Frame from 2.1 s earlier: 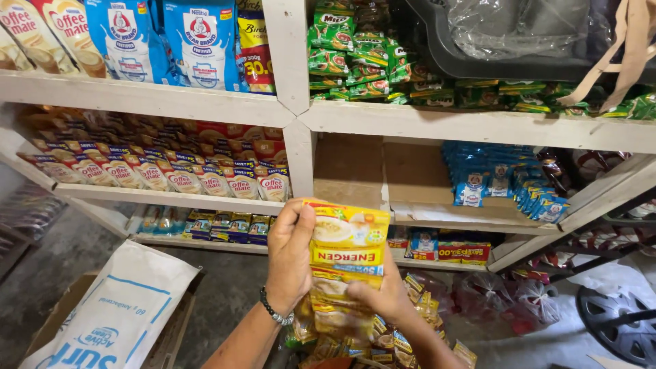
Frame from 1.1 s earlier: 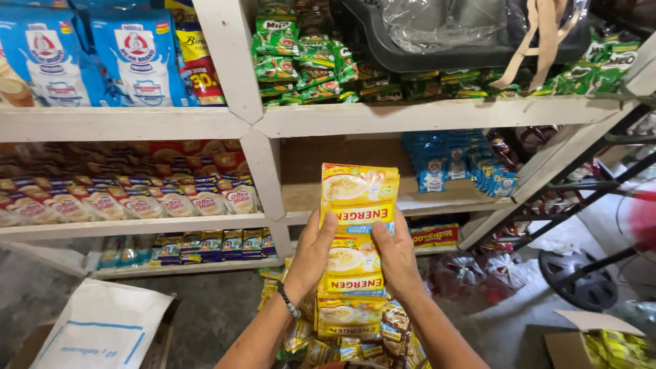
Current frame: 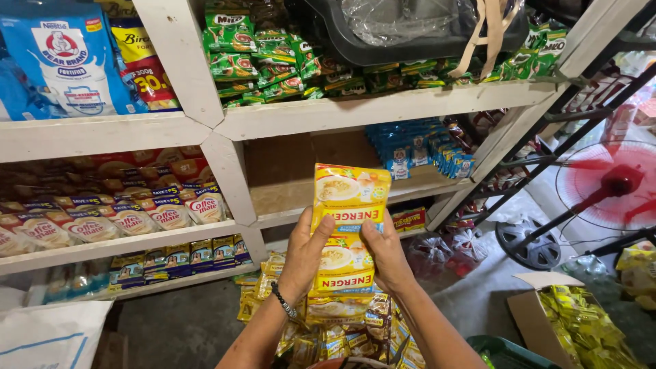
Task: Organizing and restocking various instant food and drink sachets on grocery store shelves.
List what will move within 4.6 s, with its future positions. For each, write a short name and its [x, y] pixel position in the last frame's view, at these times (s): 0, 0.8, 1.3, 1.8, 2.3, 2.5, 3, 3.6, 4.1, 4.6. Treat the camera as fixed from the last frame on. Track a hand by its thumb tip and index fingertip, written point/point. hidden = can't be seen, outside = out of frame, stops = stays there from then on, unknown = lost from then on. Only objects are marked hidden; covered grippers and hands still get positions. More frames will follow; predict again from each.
stack of yellow Energen sachet strips: [345, 244] [374, 227] [369, 234] [366, 199] [355, 180] [351, 173] [344, 159] [337, 147] [333, 151] [328, 161]
left hand: [328, 218]/[336, 210] [347, 286]/[343, 265] [343, 301]/[347, 280] [343, 215]/[342, 173] [349, 180]/[347, 157] [350, 160]/[345, 144] [328, 134]/[339, 122] [317, 134]/[327, 120] [314, 136]/[320, 118] [307, 140]/[315, 124]
right hand: [367, 222]/[360, 202] [407, 192]/[395, 181] [399, 197]/[393, 185] [394, 174]/[385, 160] [385, 157]/[373, 130] [385, 135]/[375, 116] [361, 192]/[354, 160] [363, 202]/[380, 162] [361, 203]/[373, 188] [359, 201]/[351, 191]

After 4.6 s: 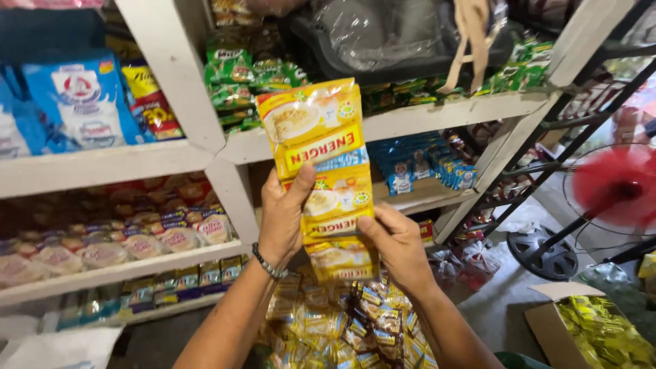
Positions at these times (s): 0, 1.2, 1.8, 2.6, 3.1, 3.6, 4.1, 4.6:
stack of yellow Energen sachet strips: [328, 184] [348, 193] [344, 215] [349, 216] [350, 217] [358, 203] [359, 213] [367, 238]
left hand: [307, 166]/[315, 152] [332, 178]/[333, 161] [311, 145]/[293, 104] [337, 170]/[334, 154] [342, 175]/[336, 152] [340, 203]/[337, 173] [344, 240]/[348, 226] [354, 266]/[355, 248]
right hand: [360, 221]/[352, 213] [370, 184]/[373, 161] [356, 205]/[376, 167] [365, 191]/[367, 166] [374, 181]/[366, 163] [389, 166]/[373, 161] [386, 173]/[374, 168] [380, 206]/[380, 194]

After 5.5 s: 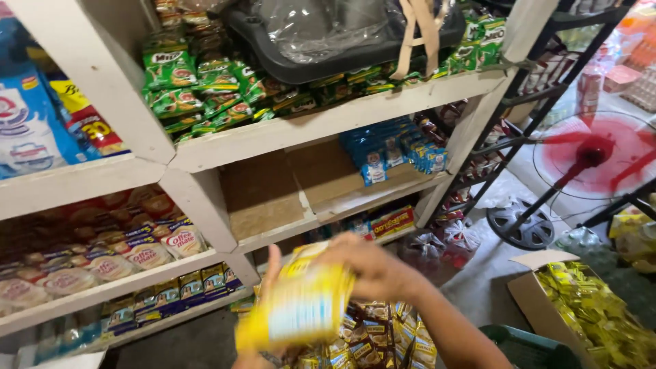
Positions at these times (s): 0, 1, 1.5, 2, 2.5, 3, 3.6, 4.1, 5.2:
stack of yellow Energen sachet strips: [299, 297] [327, 311] [353, 343] [313, 272] [318, 266] [319, 267] [337, 310] [355, 352] [269, 192]
left hand: [278, 249]/[339, 266] [301, 275]/[317, 270] [318, 316]/[325, 339] [293, 258]/[318, 265] [302, 258]/[306, 246] [304, 256]/[302, 244] [318, 275]/[314, 261] [333, 317]/[335, 308] [251, 173]/[248, 168]
right hand: [337, 278]/[326, 248] [332, 300]/[322, 290] [338, 339]/[335, 319] [319, 312]/[307, 282] [330, 253]/[327, 238] [341, 274]/[338, 248] [345, 289]/[337, 276] [353, 325]/[348, 316] [285, 212]/[289, 191]

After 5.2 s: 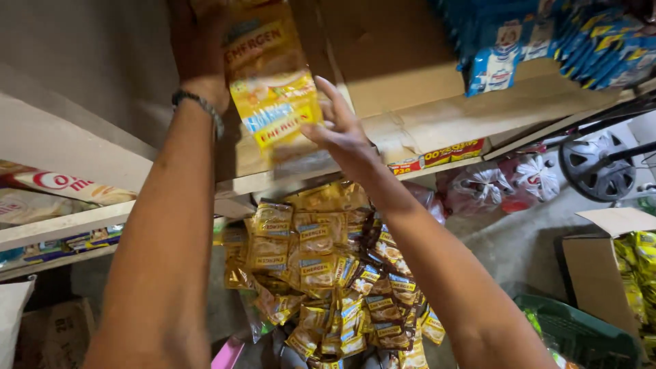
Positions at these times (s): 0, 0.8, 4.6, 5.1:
stack of yellow Energen sachet strips: [269, 82] [250, 91] [245, 106] [249, 101]
left hand: [228, 30]/[222, 17] [260, 157]/[234, 126] unknown
right hand: [302, 133]/[312, 86] [268, 154]/[276, 144] [254, 133]/[263, 118] [265, 150]/[260, 118]

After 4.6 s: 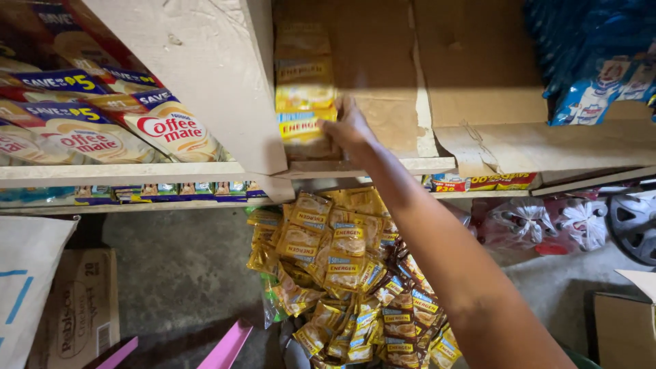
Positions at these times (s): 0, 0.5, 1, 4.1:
right hand: [320, 115]/[332, 101] [328, 134]/[332, 101] [341, 116]/[340, 108] outside

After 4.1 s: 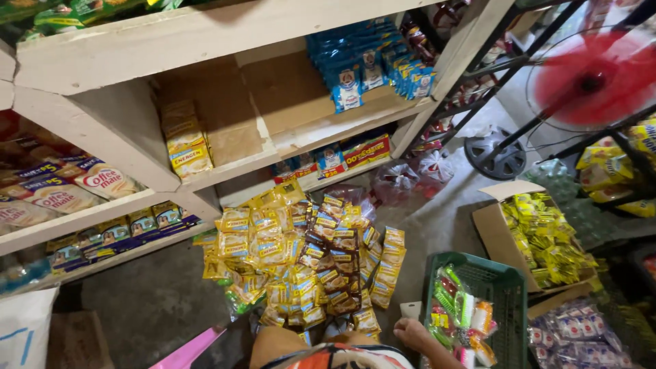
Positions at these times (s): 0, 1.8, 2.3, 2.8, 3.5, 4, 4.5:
folded yellow Energen sachet strip: hidden [260, 219] [300, 258] [282, 253] [224, 198] [195, 206] [200, 212]
right hand: [394, 331]/[394, 329] [240, 214]/[247, 209] [304, 264]/[302, 256] [298, 248]/[293, 242] [240, 172]/[228, 151] [221, 206]/[208, 197] [216, 188]/[201, 177]

